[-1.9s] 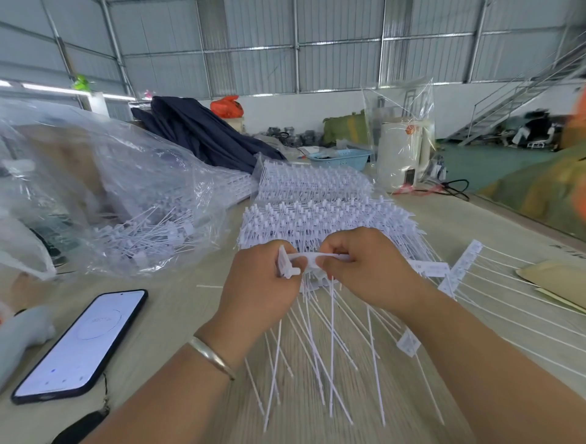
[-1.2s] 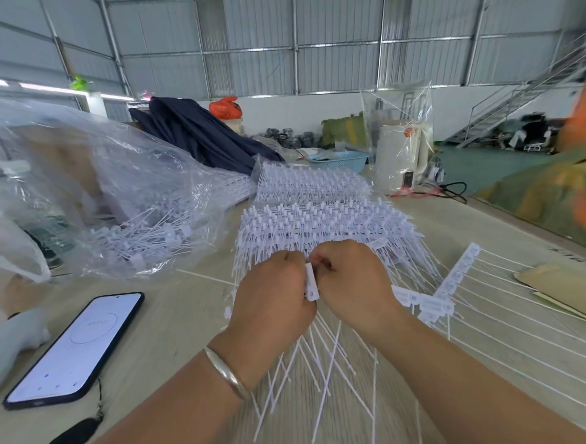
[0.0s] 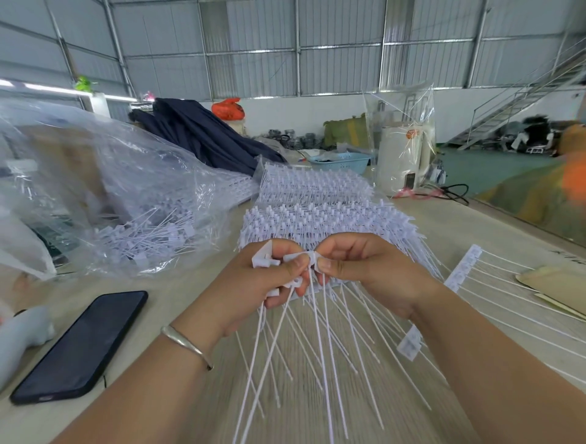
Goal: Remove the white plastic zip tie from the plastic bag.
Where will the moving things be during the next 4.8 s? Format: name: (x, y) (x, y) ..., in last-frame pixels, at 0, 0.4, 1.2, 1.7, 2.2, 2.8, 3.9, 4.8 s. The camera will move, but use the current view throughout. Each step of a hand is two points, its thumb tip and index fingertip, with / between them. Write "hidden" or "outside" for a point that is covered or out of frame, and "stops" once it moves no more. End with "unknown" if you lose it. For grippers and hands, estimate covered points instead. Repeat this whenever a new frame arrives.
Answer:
strip of white zip ties: (316, 263) (334, 251) (329, 244) (316, 262) (332, 258) (389, 238) (389, 253) (337, 252)
bunch of separated white zip ties: (266, 259) (284, 265) (269, 260) (266, 261) (292, 271) (289, 272) (281, 258) (258, 249)
left hand: (313, 257)/(309, 276) (294, 261)/(292, 271) (295, 247)/(303, 266) (313, 252)/(315, 274) (302, 260)/(291, 276) (296, 266)/(292, 283) (291, 264)/(294, 281) (282, 248)/(278, 255)
right hand: (313, 265)/(310, 267) (313, 251)/(317, 261) (315, 244)/(315, 251) (317, 263)/(311, 276) (316, 253)/(335, 262) (317, 272)/(314, 277) (310, 296)/(320, 287) (332, 266)/(319, 243)

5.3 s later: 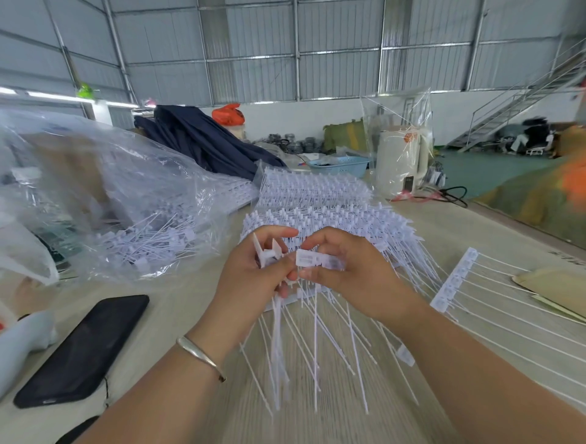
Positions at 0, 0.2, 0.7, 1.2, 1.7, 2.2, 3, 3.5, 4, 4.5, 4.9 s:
strip of white zip ties: (320, 261) (309, 268) (288, 284) (295, 284) (308, 248) (319, 257) (395, 248) (325, 242) (327, 244) (330, 239) (329, 239)
bunch of separated white zip ties: (267, 255) (250, 241) (240, 226) (252, 245) (244, 234) (245, 228) (292, 232) (262, 230) (260, 225) (250, 219) (258, 224)
left hand: (296, 254)/(299, 233) (283, 240)/(261, 195) (268, 202)/(264, 189) (307, 251)/(320, 253) (269, 229)/(289, 249) (291, 240)/(292, 253) (298, 245)/(281, 274) (300, 241)/(305, 260) (300, 259)/(291, 259) (276, 235)/(286, 253) (301, 240)/(301, 252)
right hand: (297, 272)/(302, 254) (273, 281)/(292, 271) (257, 305)/(278, 302) (284, 290)/(297, 302) (318, 242)/(294, 231) (304, 255)/(310, 266) (323, 268)/(315, 278) (316, 238)/(310, 252) (317, 242)/(316, 254) (322, 238)/(319, 249) (318, 232)/(309, 239)

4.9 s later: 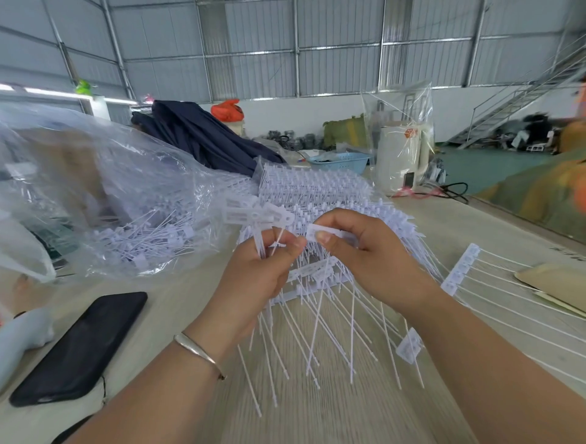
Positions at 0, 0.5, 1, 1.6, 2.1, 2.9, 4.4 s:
strip of white zip ties: (330, 234) (328, 232) (314, 245) (349, 340) (314, 237) (329, 238) (324, 250)
bunch of separated white zip ties: (257, 220) (267, 225) (264, 222) (302, 233) (256, 222) (259, 220) (297, 231)
left hand: (301, 236)/(302, 248) (313, 242)/(318, 260) (305, 238)/(313, 261) (303, 247)/(305, 275) (306, 234)/(315, 256) (287, 223)/(299, 253) (301, 250)/(295, 273)
right hand: (318, 228)/(309, 235) (318, 235)/(311, 230) (317, 244)/(319, 258) (333, 254)/(319, 275) (316, 237)/(315, 251) (331, 249)/(310, 232) (315, 242)/(327, 263)

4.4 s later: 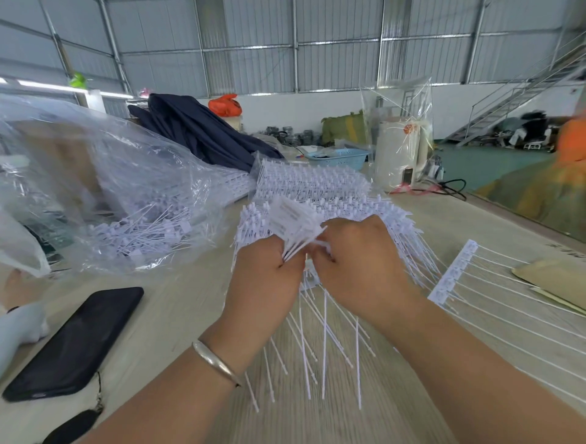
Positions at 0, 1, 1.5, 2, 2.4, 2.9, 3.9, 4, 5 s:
strip of white zip ties: (322, 245) (314, 239) (314, 232) (321, 240) (310, 237) (316, 262) (314, 232) (313, 233) (315, 228)
bunch of separated white zip ties: (295, 226) (257, 216) (268, 222) (269, 230) (260, 224) (297, 230) (249, 212) (246, 211) (251, 208)
left hand: (298, 245)/(293, 268) (299, 232)/(294, 254) (290, 225)/(288, 267) (303, 250)/(298, 271) (301, 239)/(292, 266) (308, 236)/(316, 251) (300, 221)/(304, 249) (300, 223)/(305, 250) (303, 220)/(304, 254)
right hand: (313, 237)/(325, 259) (314, 241)/(312, 246) (323, 247)/(302, 224) (316, 249)/(314, 229) (311, 242)/(311, 258) (313, 236)/(316, 246) stops

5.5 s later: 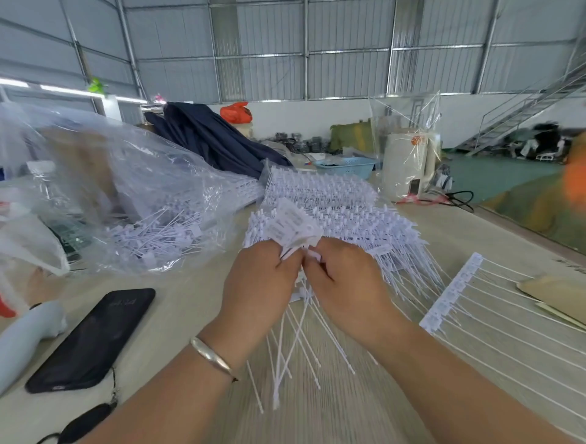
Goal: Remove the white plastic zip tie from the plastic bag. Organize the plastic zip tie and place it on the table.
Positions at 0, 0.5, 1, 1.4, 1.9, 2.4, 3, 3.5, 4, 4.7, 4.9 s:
strip of white zip ties: (312, 254) (345, 230) (344, 225) (329, 236) hidden hidden hidden hidden hidden hidden hidden
bunch of separated white zip ties: (292, 229) (265, 227) (273, 233) (274, 235) (294, 236) (256, 201) (174, 203) (166, 217) hidden hidden hidden
left hand: (300, 242)/(292, 277) (285, 230)/(293, 259) (292, 239)/(297, 265) (289, 244)/(291, 270) (298, 246)/(311, 258) (268, 215)/(256, 242) (155, 219)/(157, 209) (150, 209)/(140, 199) (154, 210)/(147, 217) (366, 312)/(367, 323) (363, 309)/(369, 323)
right hand: (307, 249)/(311, 271) (348, 229)/(359, 248) (339, 226)/(344, 236) (328, 241)/(326, 248) (303, 257)/(300, 251) (324, 256)/(312, 250) (300, 272)/(289, 269) (299, 283)/(286, 277) (296, 279)/(284, 281) (412, 330)/(399, 336) (423, 335)/(408, 339)

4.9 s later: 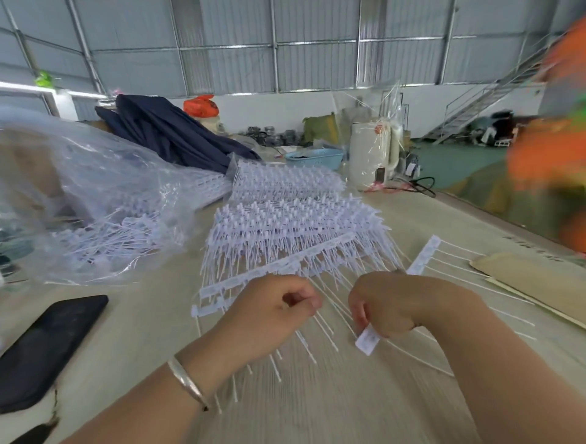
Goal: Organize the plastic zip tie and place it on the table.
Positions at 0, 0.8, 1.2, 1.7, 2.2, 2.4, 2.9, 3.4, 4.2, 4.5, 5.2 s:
strip of white zip ties: (408, 279) (320, 245) (348, 252) (346, 257) (334, 257) (330, 250) (314, 245) (323, 247) (314, 246) (314, 253) (330, 254)
left hand: (320, 299)/(325, 312) (261, 243)/(275, 247) (264, 259)/(274, 268) (255, 253)/(263, 278) (251, 241)/(264, 255) (246, 238)/(260, 253) (255, 244)/(259, 256) (255, 251)/(253, 274) (259, 241)/(266, 252) (260, 245)/(255, 259) (254, 242)/(265, 251)
right hand: (381, 319)/(368, 324) (281, 243)/(278, 228) (280, 252)/(279, 255) (274, 252)/(274, 260) (282, 240)/(268, 240) (277, 241)/(278, 241) (280, 241)/(287, 246) (257, 251)/(274, 253) (278, 244)/(273, 243) (277, 252)/(274, 254) (292, 250)/(278, 232)

